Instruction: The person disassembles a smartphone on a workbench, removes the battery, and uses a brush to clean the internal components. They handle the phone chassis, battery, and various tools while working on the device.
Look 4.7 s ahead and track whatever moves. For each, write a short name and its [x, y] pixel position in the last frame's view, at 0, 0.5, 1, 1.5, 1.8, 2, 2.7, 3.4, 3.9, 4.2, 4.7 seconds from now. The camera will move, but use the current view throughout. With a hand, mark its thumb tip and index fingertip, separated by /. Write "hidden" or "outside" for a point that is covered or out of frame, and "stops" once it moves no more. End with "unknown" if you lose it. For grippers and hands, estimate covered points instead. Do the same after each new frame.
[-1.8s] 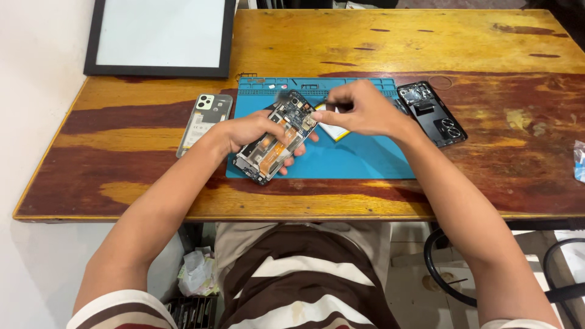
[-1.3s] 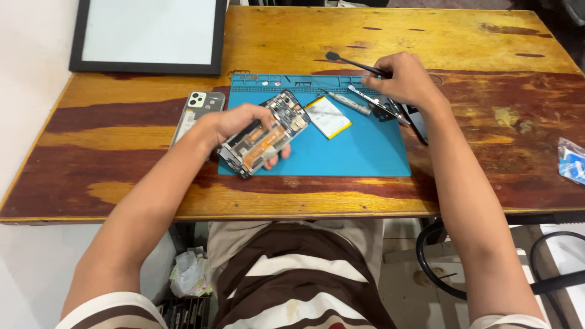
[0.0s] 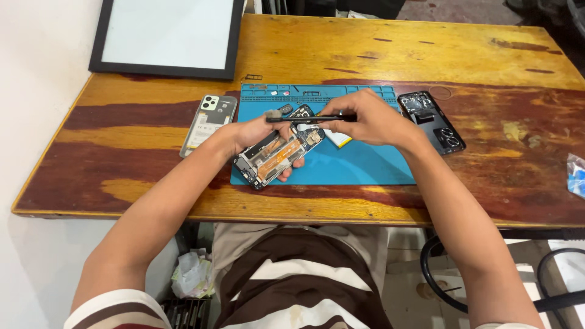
opened smartphone chassis: [279, 148] [280, 148] [283, 150] [284, 150] [284, 150] [284, 151] [286, 153] [287, 156] [285, 156] [284, 143] [287, 131]
black cleaning brush: [312, 118] [310, 123] [310, 125] [309, 124] [307, 123] [306, 123] [306, 129] [305, 128] [320, 113] [357, 91] [355, 74]
flat metal pry tool: [313, 126] [321, 127] [324, 127] [327, 127] [328, 127] [328, 128] hidden hidden [340, 113] [370, 104] [387, 100]
left hand: [288, 135]/[303, 154] [293, 137]/[302, 154] [294, 141]/[305, 156] [296, 140]/[306, 157] [296, 139]/[303, 159] [299, 138]/[304, 160] [312, 143]/[307, 159] [314, 143]/[308, 158] [313, 146]/[306, 159] [301, 113]/[316, 137] [301, 131]/[313, 119]
right hand: [324, 129]/[319, 122] [323, 132]/[322, 124] [328, 129]/[327, 122] [324, 129]/[328, 124] [321, 130]/[326, 122] [320, 131]/[326, 123] [319, 132]/[324, 121] [320, 133]/[322, 126] [331, 121]/[338, 120] [360, 99]/[367, 97] [359, 84]/[370, 91]

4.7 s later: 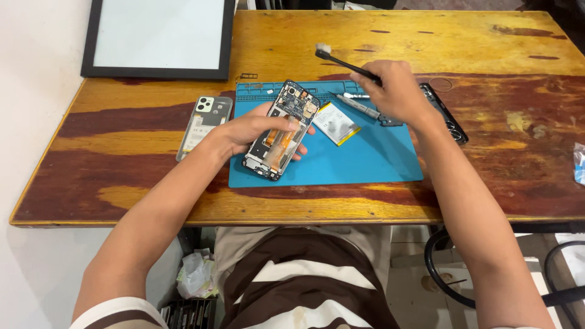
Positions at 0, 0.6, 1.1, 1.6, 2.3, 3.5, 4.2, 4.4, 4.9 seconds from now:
black cleaning brush: [350, 67] [293, 146] [288, 159] [334, 112] [310, 158] [322, 110] [346, 99] [346, 97] [319, 133]
left hand: [296, 129]/[308, 116] [286, 143]/[308, 119] [288, 141]/[306, 119] [292, 147]/[310, 119] [295, 139]/[303, 122] [297, 136]/[308, 114] stops
right hand: [355, 78]/[367, 84] [310, 136]/[289, 118] [307, 149]/[289, 130] [335, 121]/[333, 110] [314, 152]/[296, 128] [335, 110]/[349, 114] [360, 98]/[368, 102] [360, 95]/[369, 96] [320, 142]/[308, 97]

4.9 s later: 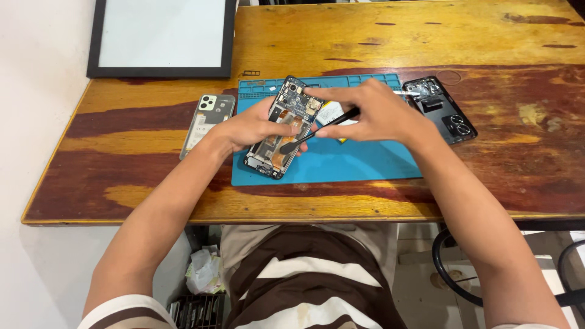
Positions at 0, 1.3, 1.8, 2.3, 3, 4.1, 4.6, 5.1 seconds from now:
black cleaning brush: [322, 129] [318, 93] [319, 93] [314, 124] [315, 136] [327, 98] [320, 94] [345, 101]
right hand: [322, 138]/[311, 92] [329, 98]/[342, 94] [329, 98]/[340, 94] [316, 138]/[307, 91] [301, 141]/[302, 91] [345, 100]/[366, 103] [332, 94]/[355, 102] [355, 102]/[375, 107]

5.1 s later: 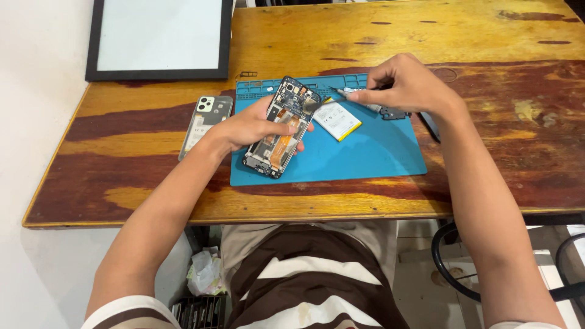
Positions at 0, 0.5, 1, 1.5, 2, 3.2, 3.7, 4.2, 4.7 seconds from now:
black cleaning brush: [343, 99] [342, 101] [329, 82] [358, 102] [337, 98] [348, 107] [347, 110] [349, 83] [335, 115]
left hand: [297, 130]/[308, 106] [298, 130]/[307, 107] [299, 130]/[309, 109] [295, 130]/[305, 109] [295, 129]/[305, 108] [298, 129]/[307, 110] [296, 130]/[306, 111] [298, 124]/[307, 110] [286, 105]/[311, 127]
right hand: [354, 100]/[374, 104] [349, 105]/[372, 109] [339, 84]/[354, 97] [368, 103]/[379, 107] [345, 102]/[358, 111] [360, 109]/[372, 113] [362, 113]/[375, 118] [355, 93]/[371, 100] [343, 116]/[355, 118]

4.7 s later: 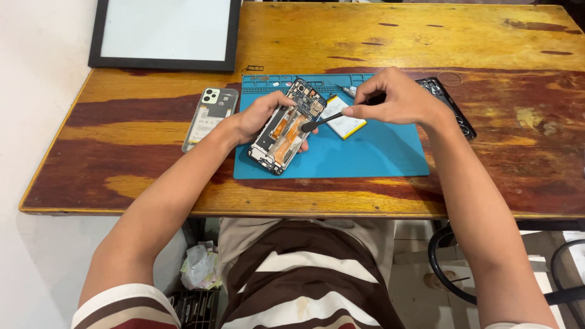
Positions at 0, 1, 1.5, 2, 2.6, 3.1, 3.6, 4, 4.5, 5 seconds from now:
black cleaning brush: [340, 113] [322, 101] [308, 137] [304, 127] [286, 170] [281, 188] [284, 191] [286, 192] [268, 177] [269, 190]
left hand: [292, 100]/[316, 124] [297, 88]/[312, 116] [289, 82]/[310, 121] [291, 80]/[309, 124] [302, 94]/[310, 114] [306, 116]/[309, 113] [309, 121]/[313, 116] [310, 123]/[314, 116] [298, 128]/[309, 105] [284, 139]/[304, 119]
right hand: [348, 114]/[359, 116] [331, 104]/[344, 98] [314, 139]/[332, 133] [315, 131]/[325, 127] [299, 157]/[281, 137] [300, 159]/[280, 152] [300, 165]/[281, 154] [301, 169]/[283, 154] [290, 165]/[277, 152] [294, 166]/[278, 155]

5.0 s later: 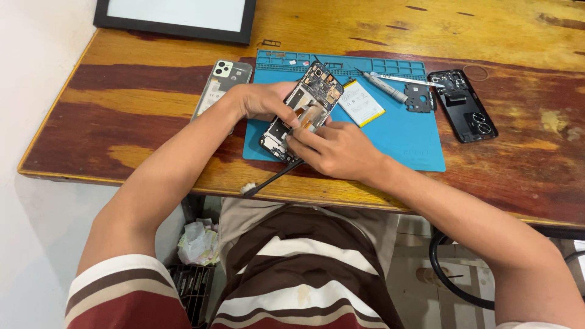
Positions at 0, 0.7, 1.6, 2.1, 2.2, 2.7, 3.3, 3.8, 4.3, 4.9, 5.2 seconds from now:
opened smartphone chassis: [301, 112] [301, 114] [304, 101] [303, 83] [303, 85] [302, 85] [304, 85] [304, 84] [296, 75] [292, 69] [294, 71]
black cleaning brush: [279, 175] [293, 183] [412, 44] [414, 69] stops
flat metal pry tool: [407, 80] [407, 80] [407, 80] [407, 80] [407, 80] [407, 80] [396, 71] [395, 75] [414, 55] [342, 75] [343, 78]
left hand: [297, 123]/[318, 104] [304, 128]/[321, 111] [308, 118]/[332, 83] [312, 97]/[326, 60] [313, 96]/[327, 66] [315, 100]/[326, 56] [314, 98]/[328, 56] [316, 97]/[327, 59] [311, 85]/[316, 52] [308, 81]/[311, 36] [311, 87]/[315, 35]
right hand: [306, 152]/[291, 139] [310, 155]/[293, 145] [401, 60]/[415, 49] [424, 80]/[423, 70] [417, 80]/[417, 62] [407, 87]/[404, 77] [406, 84]/[399, 69] [402, 87]/[400, 78] [404, 68]/[411, 51] [341, 82]/[346, 72] [336, 84]/[341, 76]

